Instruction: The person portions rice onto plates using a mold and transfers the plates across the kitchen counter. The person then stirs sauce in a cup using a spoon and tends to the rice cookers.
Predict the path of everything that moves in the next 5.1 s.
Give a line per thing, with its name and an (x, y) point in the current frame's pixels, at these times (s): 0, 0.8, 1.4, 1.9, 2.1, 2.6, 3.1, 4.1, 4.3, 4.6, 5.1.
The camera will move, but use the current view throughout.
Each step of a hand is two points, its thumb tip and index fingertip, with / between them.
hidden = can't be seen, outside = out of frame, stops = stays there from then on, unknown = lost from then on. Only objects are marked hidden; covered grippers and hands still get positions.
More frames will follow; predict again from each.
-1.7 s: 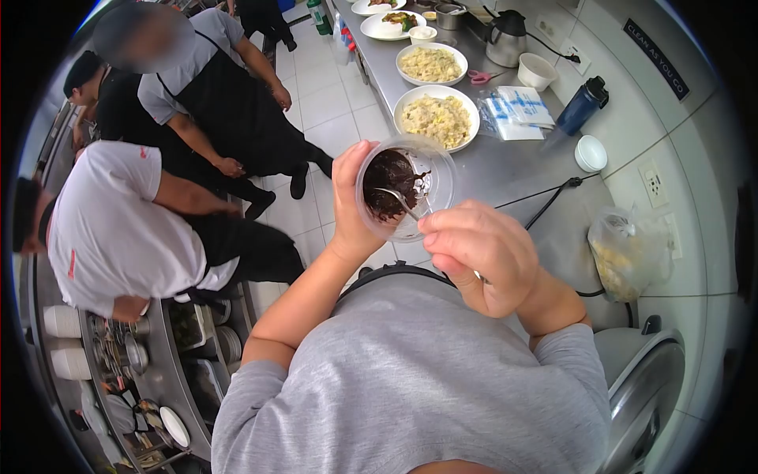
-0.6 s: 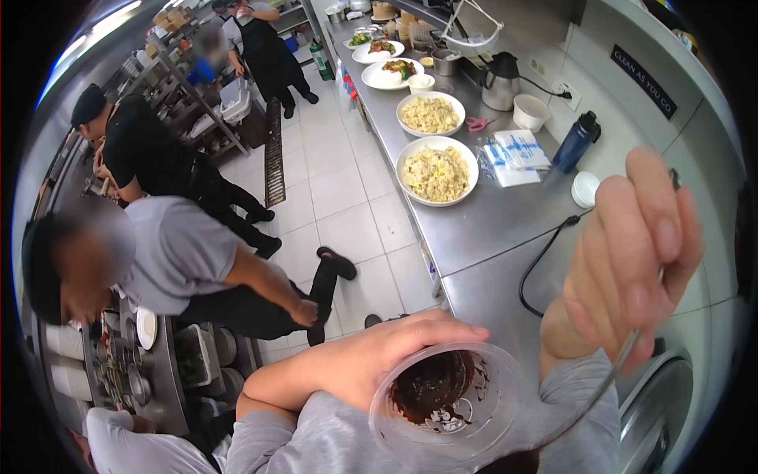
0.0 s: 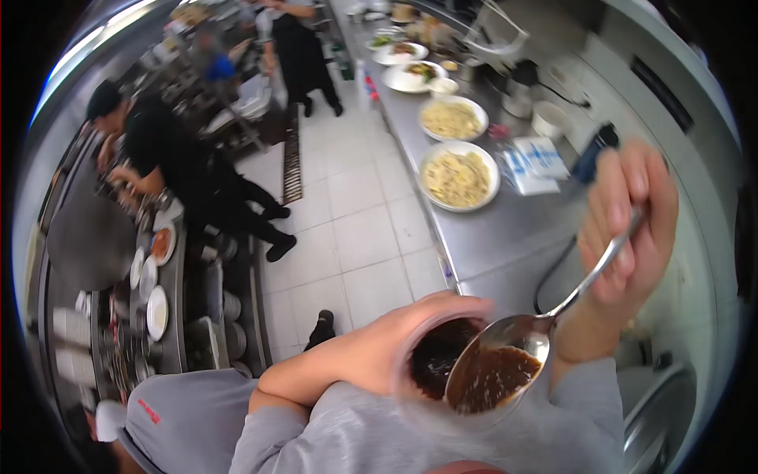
clear plastic cup of dark sauce: (450, 361) (446, 243) (488, 227) (556, 200) stops
metal spoon: (554, 314) (472, 221) (508, 210) (575, 201) (579, 199) hidden hidden hidden hidden hidden hidden
left hand: (442, 406)/(485, 306) (460, 291)/(440, 218) (455, 276)/(431, 219) (456, 284)/(444, 238) unknown
right hand: (659, 158)/(638, 186) (493, 259)/(487, 175) (485, 235)/(505, 196) (544, 208)/(570, 201) (548, 213)/(573, 210) (490, 255)/(492, 240) (502, 323)/(511, 312) (357, 420)/(363, 425) (374, 442)/(381, 445) (348, 456)/(347, 456) outside

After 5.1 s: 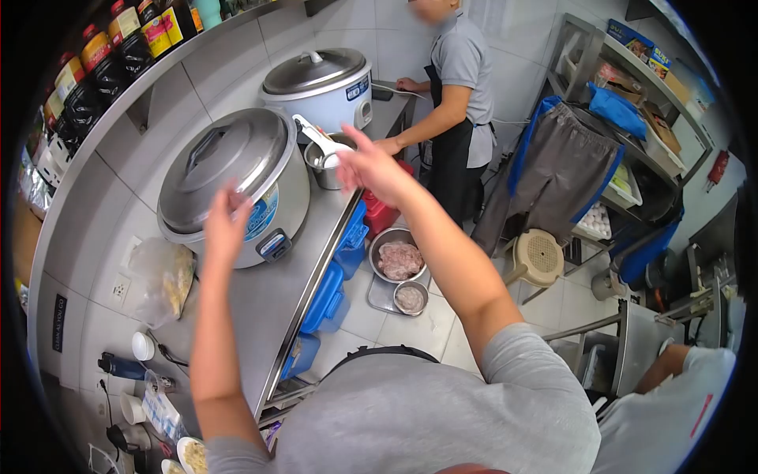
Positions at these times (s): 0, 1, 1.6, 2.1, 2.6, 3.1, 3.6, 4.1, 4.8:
steel pot with rice paddle and utensils: (328, 162) (328, 162) (328, 162) (328, 162) (328, 162) (328, 162) (328, 162) (328, 162) (336, 149)
left hand: (248, 201)/(234, 180) (218, 141)/(206, 131) (219, 146)/(205, 131) (211, 141)/(206, 132) (223, 127)/(225, 124) (221, 132)/(223, 128) (216, 134)/(216, 130) (222, 135)/(215, 131) (295, 91)/(295, 82)

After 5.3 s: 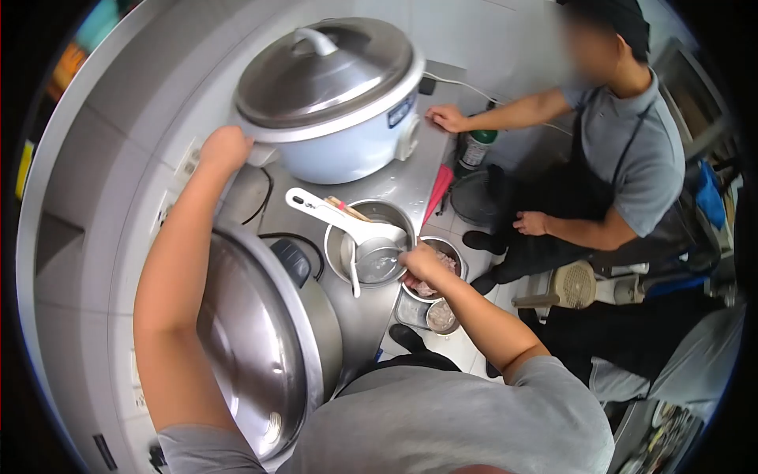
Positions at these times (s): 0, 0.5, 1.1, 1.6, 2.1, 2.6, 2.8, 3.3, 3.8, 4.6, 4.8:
steel pot with rice paddle and utensils: (371, 243) (369, 244) (416, 411) outside (280, 464) stops
left hand: (247, 139)/(234, 142) (249, 201)/(235, 189) outside outside outside outside outside outside outside (515, 347)/(507, 335) (521, 356)/(511, 345)
right hand: (398, 261)/(406, 251) (401, 258)/(404, 251) (453, 415)/(452, 412) outside/(372, 465) (295, 472)/(296, 460) (364, 446)/(364, 432) (382, 413)/(381, 399) (489, 292)/(494, 274) (514, 381)/(516, 377) (559, 277)/(548, 270) (558, 284)/(547, 275)

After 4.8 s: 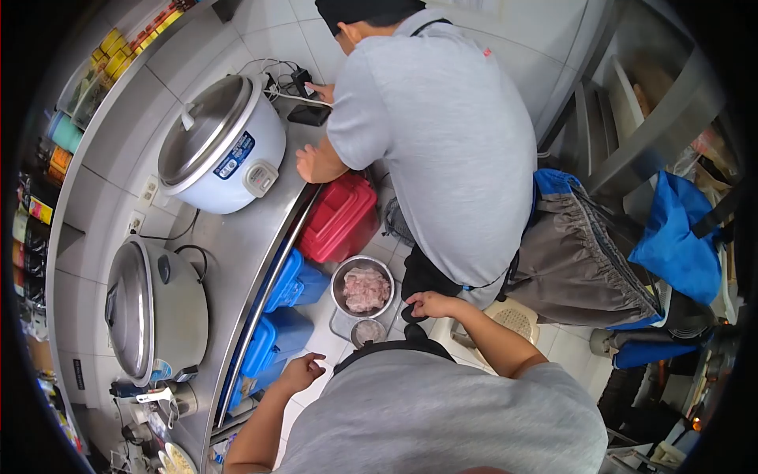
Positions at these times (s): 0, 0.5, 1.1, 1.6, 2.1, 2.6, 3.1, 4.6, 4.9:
clear plastic cup of dark sauce: (150, 405) (150, 405) (150, 405) (150, 405) (150, 405) (150, 405) (150, 405) (134, 430) (134, 430)
metal spoon: hidden hidden hidden hidden hidden hidden (134, 409) (137, 426) (136, 429)
left hand: (323, 372)/(322, 359) (322, 402)/(320, 394) (343, 418)/(342, 416) (337, 435)/(339, 433) (300, 466)/(304, 467) (307, 473)/outside (173, 432)/(168, 435) (136, 430)/(125, 427) (136, 430)/(125, 427)
right hand: (413, 316)/(408, 304) (410, 319)/(403, 304) (411, 318)/(404, 309) (369, 327)/(367, 323) (282, 411)/(284, 407) (247, 405)/(250, 400) (172, 435)/(172, 432) (130, 444)/(125, 442) (129, 446)/(123, 445)

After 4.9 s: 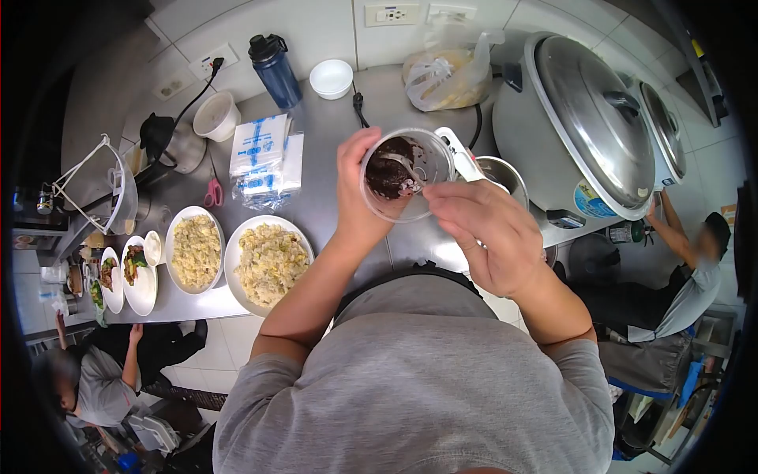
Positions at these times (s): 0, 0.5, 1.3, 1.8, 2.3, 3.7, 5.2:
clear plastic cup of dark sauce: (406, 174) (425, 183) (431, 172) (437, 178) (521, 338) (355, 139) (333, 120)
metal spoon: (417, 179) (448, 178) (463, 188) (500, 162) (617, 307) hidden (489, 111)
left hand: (421, 184)/(377, 137) (441, 190)/(396, 138) (437, 186)/(409, 135) (445, 202)/(417, 146) (490, 341)/(545, 272) (382, 152)/(352, 131) (523, 206)/(526, 171)
right hand: (443, 227)/(439, 204) (476, 222)/(479, 201) (521, 232)/(516, 212) (565, 142)/(559, 128) (683, 188)/(677, 151) (491, 215)/(502, 169) (561, 265)/(559, 242)

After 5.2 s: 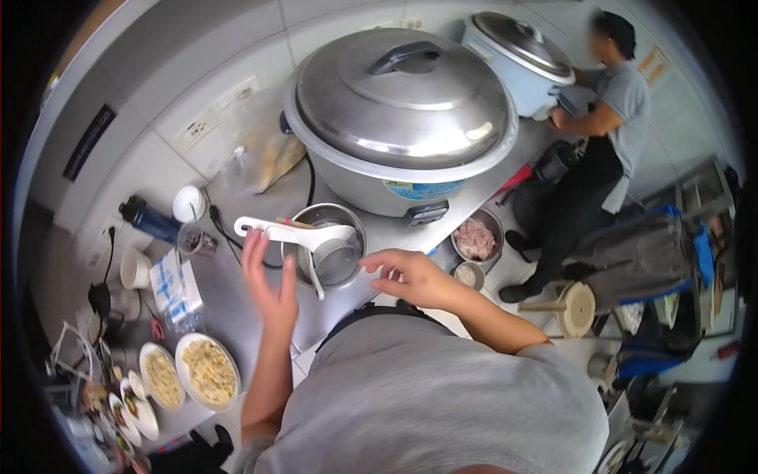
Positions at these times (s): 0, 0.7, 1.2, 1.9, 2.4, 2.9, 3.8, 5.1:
left hand: (288, 260)/(264, 233) (293, 159)/(295, 154) (322, 271)/(320, 260) (292, 362)/(291, 361) (245, 395)/(247, 382) unknown
right hand: (377, 285)/(365, 263) (507, 232)/(502, 216) (464, 241)/(452, 227) (331, 345)/(317, 331) (277, 393)/(266, 379) (440, 359)/(431, 342) (556, 300)/(552, 288) (495, 317)/(496, 312)

